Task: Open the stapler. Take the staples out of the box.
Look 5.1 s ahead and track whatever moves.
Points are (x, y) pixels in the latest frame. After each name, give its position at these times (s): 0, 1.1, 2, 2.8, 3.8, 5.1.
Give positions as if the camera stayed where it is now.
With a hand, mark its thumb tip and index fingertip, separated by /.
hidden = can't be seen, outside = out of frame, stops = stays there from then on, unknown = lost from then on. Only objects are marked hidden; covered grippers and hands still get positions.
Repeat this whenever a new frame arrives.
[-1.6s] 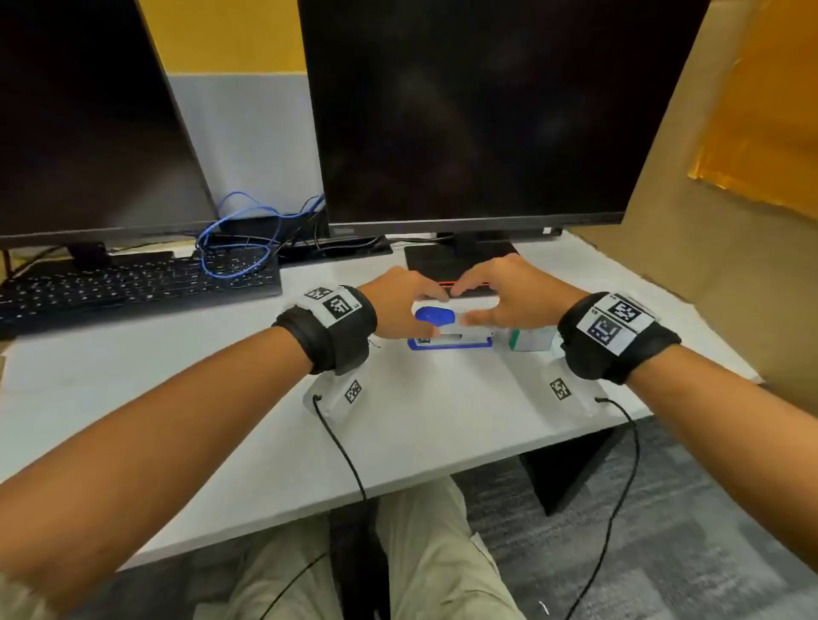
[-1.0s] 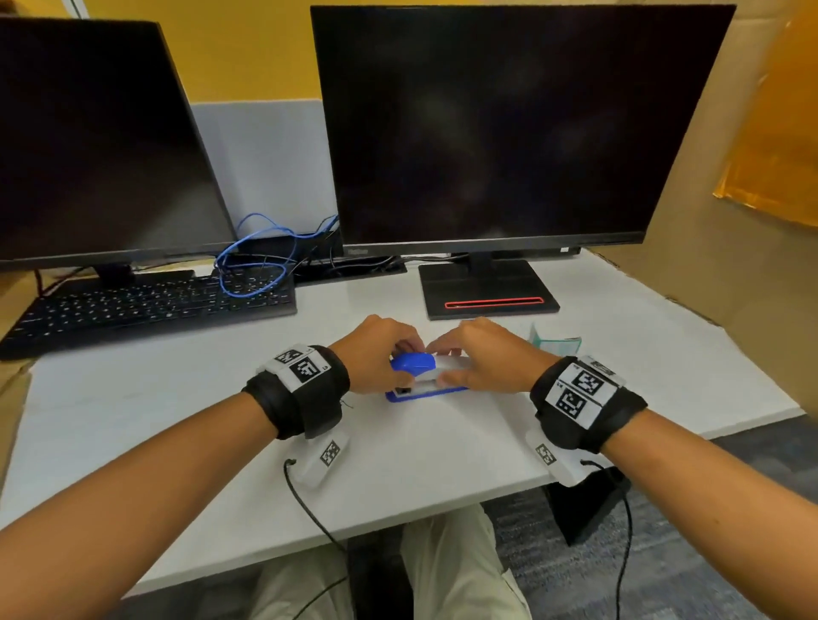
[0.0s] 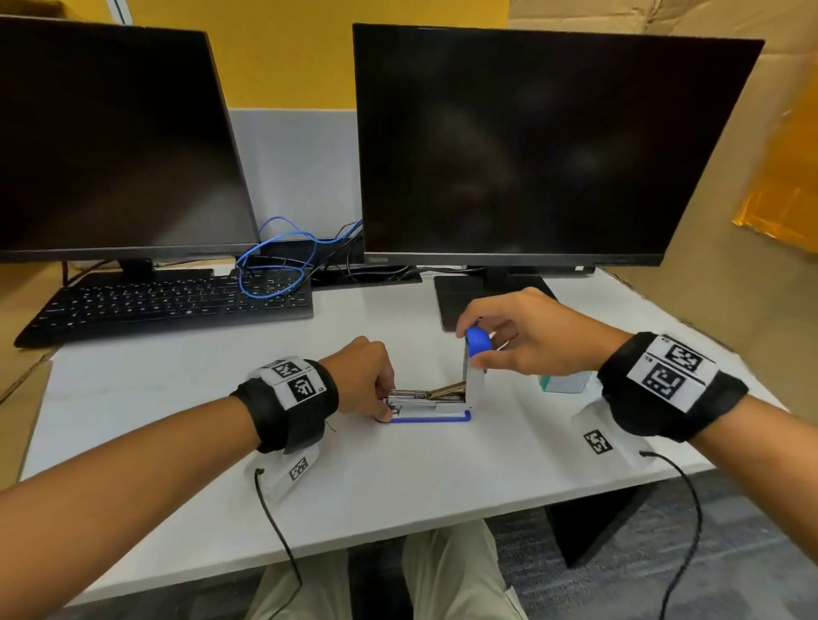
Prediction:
blue and white stapler: (447, 395) (456, 407) (495, 397) stops
small green and white staple box: (565, 381) (565, 381) (569, 359) (523, 368) (499, 366) (489, 366)
left hand: (399, 413)/(392, 400) (379, 415)/(376, 399) (556, 382)/(543, 334) (536, 379)/(512, 316) (507, 350)/(498, 336) (476, 313)/(478, 327)
right hand: (472, 362)/(458, 336) (522, 420)/(512, 389) (529, 356)/(530, 333) (498, 348)/(503, 333) (513, 350)/(516, 347) (482, 333)/(476, 335)

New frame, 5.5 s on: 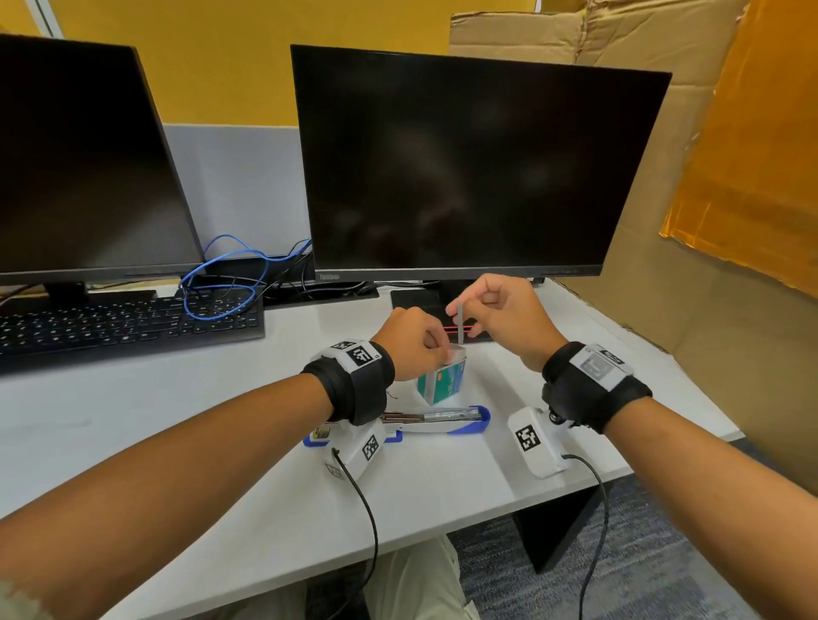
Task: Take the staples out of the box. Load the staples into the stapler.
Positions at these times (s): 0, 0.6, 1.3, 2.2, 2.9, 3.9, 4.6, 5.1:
blue and white stapler: (399, 423) (399, 423) (399, 423) (398, 424) (414, 422) (421, 420) (424, 422) (412, 422)
small green and white staple box: (441, 377) (429, 374) (387, 363) (386, 356) stops
strip of metal staples: (460, 325) (451, 330) (436, 350) (411, 389) (442, 412) (442, 412) (452, 411) (444, 420)
left hand: (449, 353)/(446, 349) (432, 360)/(432, 356) (409, 346)/(405, 329) (394, 420)/(397, 385) (420, 423)/(432, 402) (418, 422)/(427, 414) (418, 420)/(431, 413) (400, 418)/(409, 415)
right hand: (463, 303)/(457, 306) (454, 323)/(445, 320) (443, 346)/(428, 341) (428, 393)/(421, 382) (462, 415)/(454, 407) (464, 416)/(455, 411) (475, 407)/(469, 406) (465, 430)/(454, 411)

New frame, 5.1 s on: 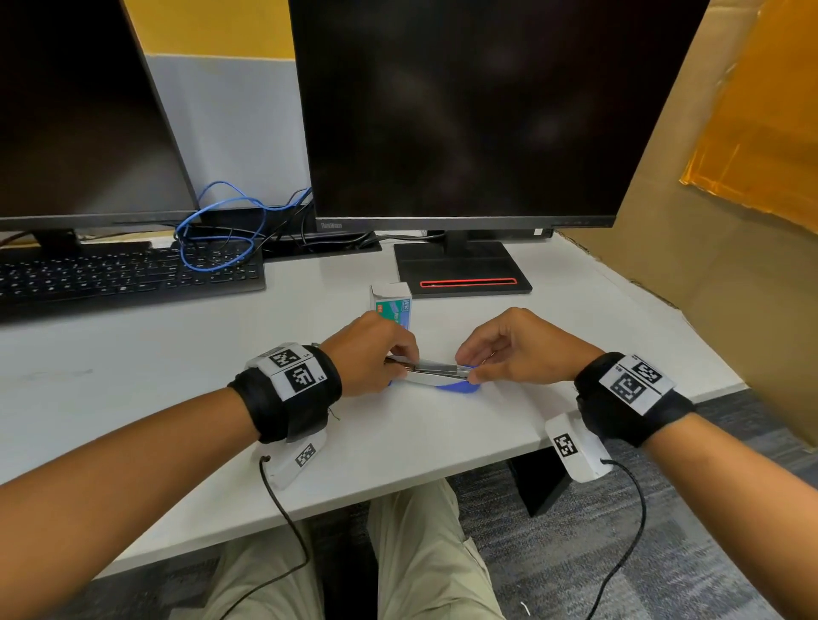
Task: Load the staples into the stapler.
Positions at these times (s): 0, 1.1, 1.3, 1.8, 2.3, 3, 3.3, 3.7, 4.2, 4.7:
strip of metal staples: (450, 369) (425, 359) (424, 357) (427, 359) (429, 359) (431, 362) (433, 360) (430, 361) (430, 359) (433, 367)
left hand: (405, 367)/(415, 364) (398, 361)/(416, 357) (399, 362)/(417, 358) (398, 361)/(421, 357) (400, 359)/(426, 350) (398, 359)/(423, 357) (398, 358)/(411, 358) stops
right hand: (471, 379)/(460, 361) (444, 351)/(429, 348) (436, 354)/(426, 346) (442, 359)/(440, 356) (446, 360)/(442, 358) (446, 365)/(438, 363) (452, 363)/(442, 356) (448, 358)/(443, 356) (444, 356)/(438, 351) (452, 367)/(439, 356)

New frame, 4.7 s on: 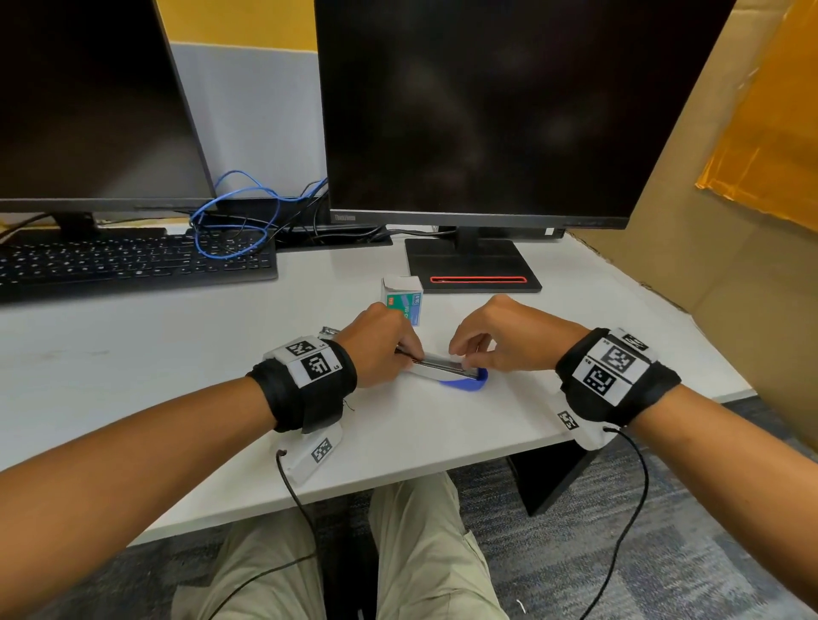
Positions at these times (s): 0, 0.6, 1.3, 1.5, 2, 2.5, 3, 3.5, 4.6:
blue and white stapler: (421, 367) (419, 364) (419, 363) (419, 363) (419, 363) (419, 363) (418, 362) (418, 363) (388, 392)
strip of metal staples: (442, 360) (436, 352) (439, 347) (439, 353) (438, 353) (439, 355) (442, 351) (441, 353) (409, 401)
left hand: (415, 355)/(426, 352) (411, 354)/(432, 346) (414, 355)/(427, 336) (412, 354)/(428, 339) (411, 354)/(430, 344) (413, 356)/(431, 348) (411, 355)/(431, 343) (409, 353)/(430, 349) (351, 355)/(349, 353)
right hand: (461, 361)/(448, 351) (463, 347)/(444, 341) (456, 343)/(454, 339) (457, 348)/(454, 348) (457, 345)/(456, 347) (449, 355)/(451, 353) (459, 351)/(457, 353) (458, 353)/(457, 356) (431, 400)/(426, 401)

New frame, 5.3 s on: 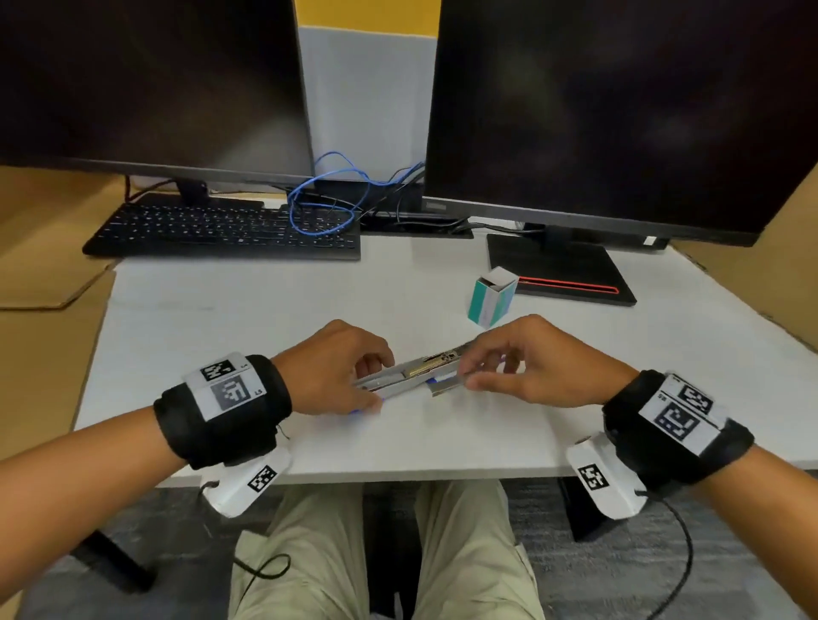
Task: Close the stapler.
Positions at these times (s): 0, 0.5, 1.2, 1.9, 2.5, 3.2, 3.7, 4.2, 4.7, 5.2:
blue and white stapler: (415, 373) (396, 368) (387, 355) (371, 373) (383, 372) (380, 370) (382, 373) (389, 364) (430, 353) (439, 362)
strip of metal staples: (446, 385) (416, 331) (439, 336) (444, 365) (420, 365) (416, 365) (426, 362) (426, 362) hidden hidden
left hand: (385, 404)/(393, 369) (322, 373)/(332, 359) (342, 308)/(352, 288) (291, 363)/(307, 352) (361, 420)/(403, 394) (362, 419)/(405, 391) (348, 383)/(375, 384) (323, 344)/(324, 332) (449, 338)/(444, 310) (472, 364)/(469, 339)
right hand: (469, 381)/(459, 373) (435, 331)/(434, 329) (459, 340)/(457, 341) (458, 368)/(459, 366) (436, 364)/(440, 367) (431, 363)/(437, 364) (427, 374)/(413, 349) (449, 369)/(443, 356) (457, 371)/(452, 336) (489, 351)/(480, 326)

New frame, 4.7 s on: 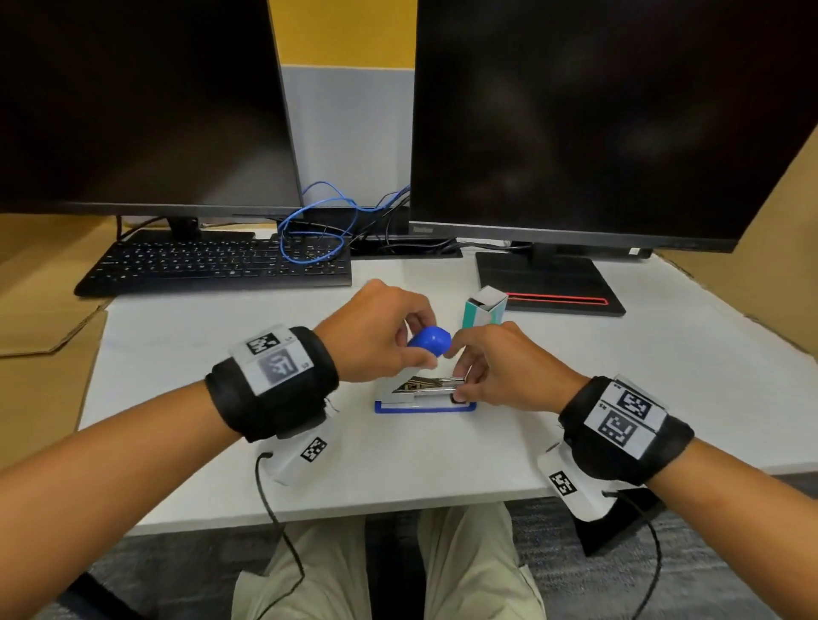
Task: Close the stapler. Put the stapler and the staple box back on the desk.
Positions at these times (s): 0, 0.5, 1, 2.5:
blue and white stapler: (423, 377) (432, 386) (422, 363) (426, 317)
left hand: (440, 362)/(434, 334) (465, 387)/(461, 361) (409, 375)/(394, 369) (454, 315)/(415, 302)
right hand: (451, 394)/(444, 358) (481, 371)/(471, 347) (504, 319)/(487, 303) (482, 309)/(479, 291)

